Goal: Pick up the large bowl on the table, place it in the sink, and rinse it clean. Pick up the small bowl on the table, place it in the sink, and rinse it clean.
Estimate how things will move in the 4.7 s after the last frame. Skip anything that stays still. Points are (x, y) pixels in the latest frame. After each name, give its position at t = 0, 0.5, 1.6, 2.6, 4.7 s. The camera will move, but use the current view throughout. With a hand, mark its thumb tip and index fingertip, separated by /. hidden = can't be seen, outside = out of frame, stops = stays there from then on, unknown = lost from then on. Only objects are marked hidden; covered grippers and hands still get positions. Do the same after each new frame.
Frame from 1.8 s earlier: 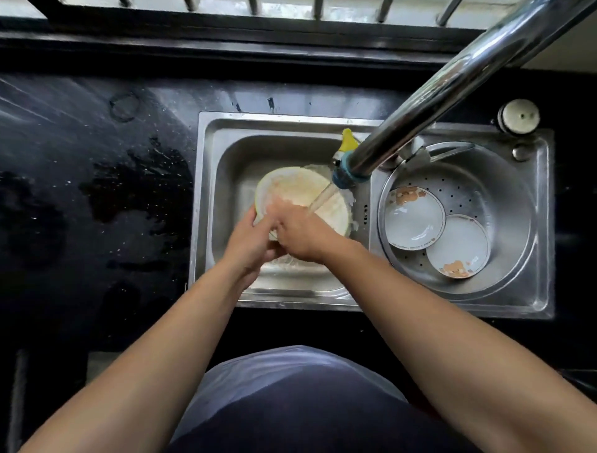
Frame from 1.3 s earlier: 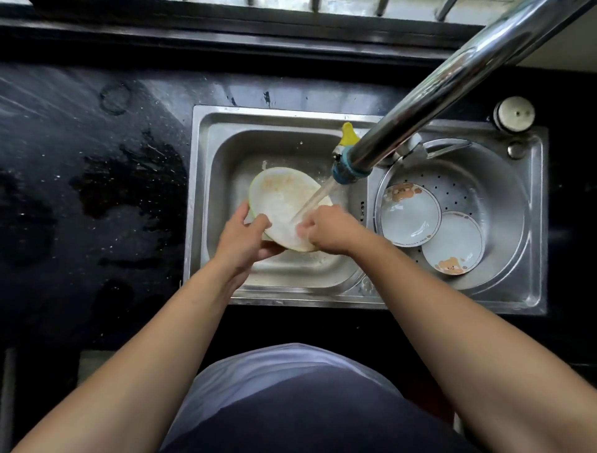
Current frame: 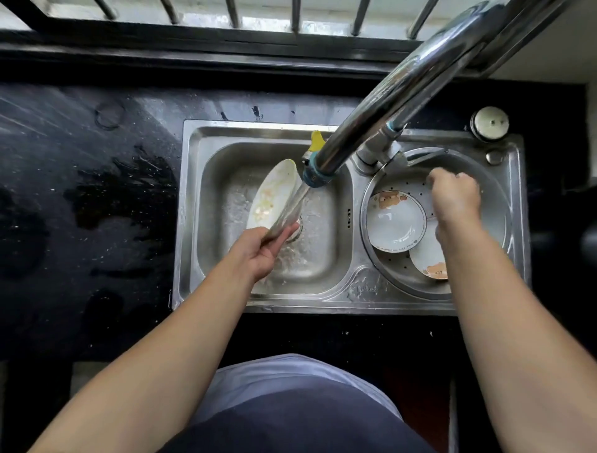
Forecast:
large white bowl: (276, 199) (281, 225) (385, 225) (442, 177) hidden
left hand: (281, 237)/(286, 229) (250, 240)/(260, 195) (349, 228)/(364, 201) (415, 181)/(414, 165) outside
right hand: (428, 176)/(434, 178) (396, 191)/(405, 180) (437, 241)/(423, 206) (481, 192)/(477, 176) outside

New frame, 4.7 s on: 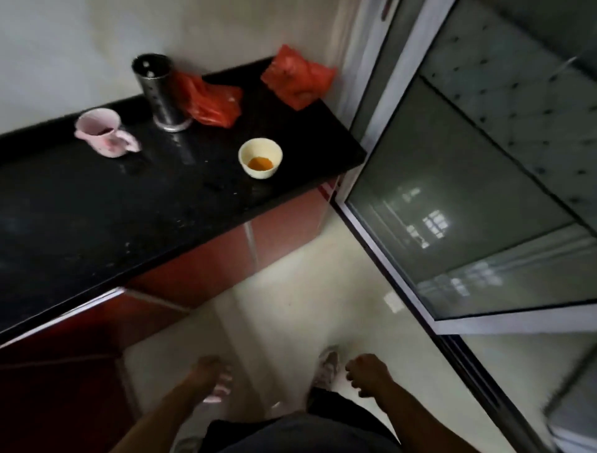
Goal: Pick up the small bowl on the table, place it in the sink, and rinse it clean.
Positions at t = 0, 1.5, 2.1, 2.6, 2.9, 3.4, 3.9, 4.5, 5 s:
small cream bowl: (260, 158) (235, 174) outside outside outside outside outside outside outside
left hand: (225, 365)/(232, 378) (222, 196)/(210, 194) outside outside outside outside outside outside outside
right hand: (352, 363)/(349, 370) (235, 163)/(240, 175) outside outside outside outside outside outside outside

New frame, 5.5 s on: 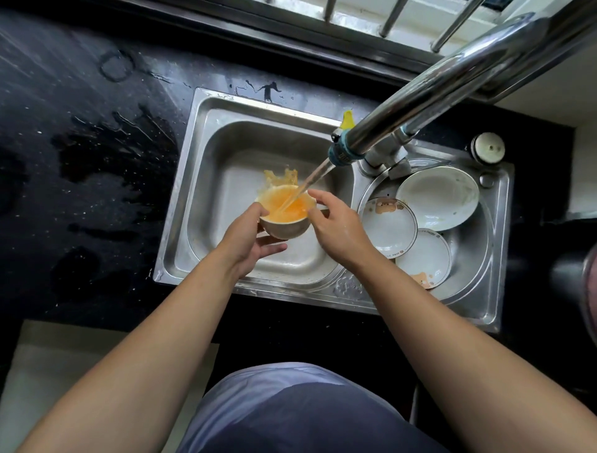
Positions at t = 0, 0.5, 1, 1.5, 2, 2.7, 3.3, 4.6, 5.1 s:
small cream bowl: (286, 211) (289, 199) (290, 198) (292, 207) (284, 208) (297, 212) (299, 224) (412, 254) (415, 275)
left hand: (269, 216)/(277, 215) (275, 213)/(288, 192) (273, 209)/(283, 192) (284, 219)/(289, 192) (275, 218)/(273, 196) (282, 215)/(286, 195) (284, 241)/(300, 237) (380, 258)/(388, 257) (369, 302)/(369, 289)
right hand: (311, 204)/(308, 190) (289, 212)/(276, 211) (273, 223)/(263, 227) (291, 221)/(287, 225) (292, 222)/(273, 223) (413, 178)/(410, 173) (375, 217)/(368, 176) (436, 256)/(425, 267) (426, 257)/(427, 273)

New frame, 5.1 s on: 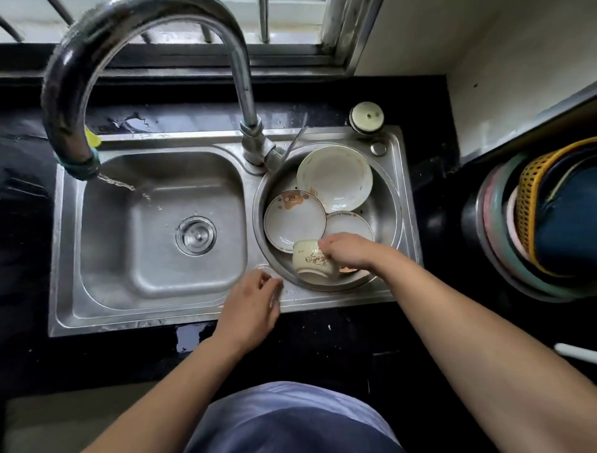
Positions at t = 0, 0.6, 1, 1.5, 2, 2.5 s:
small cream bowl: (314, 261) (311, 259) (307, 262) (309, 262) (302, 261) (292, 255)
left hand: (276, 300)/(278, 287) (278, 328)/(283, 294) stops
right hand: (321, 239)/(326, 256) (314, 237)/(321, 253) (308, 247)/(320, 257) (310, 257)/(321, 266) (299, 253)/(312, 251) (286, 244)/(305, 241)

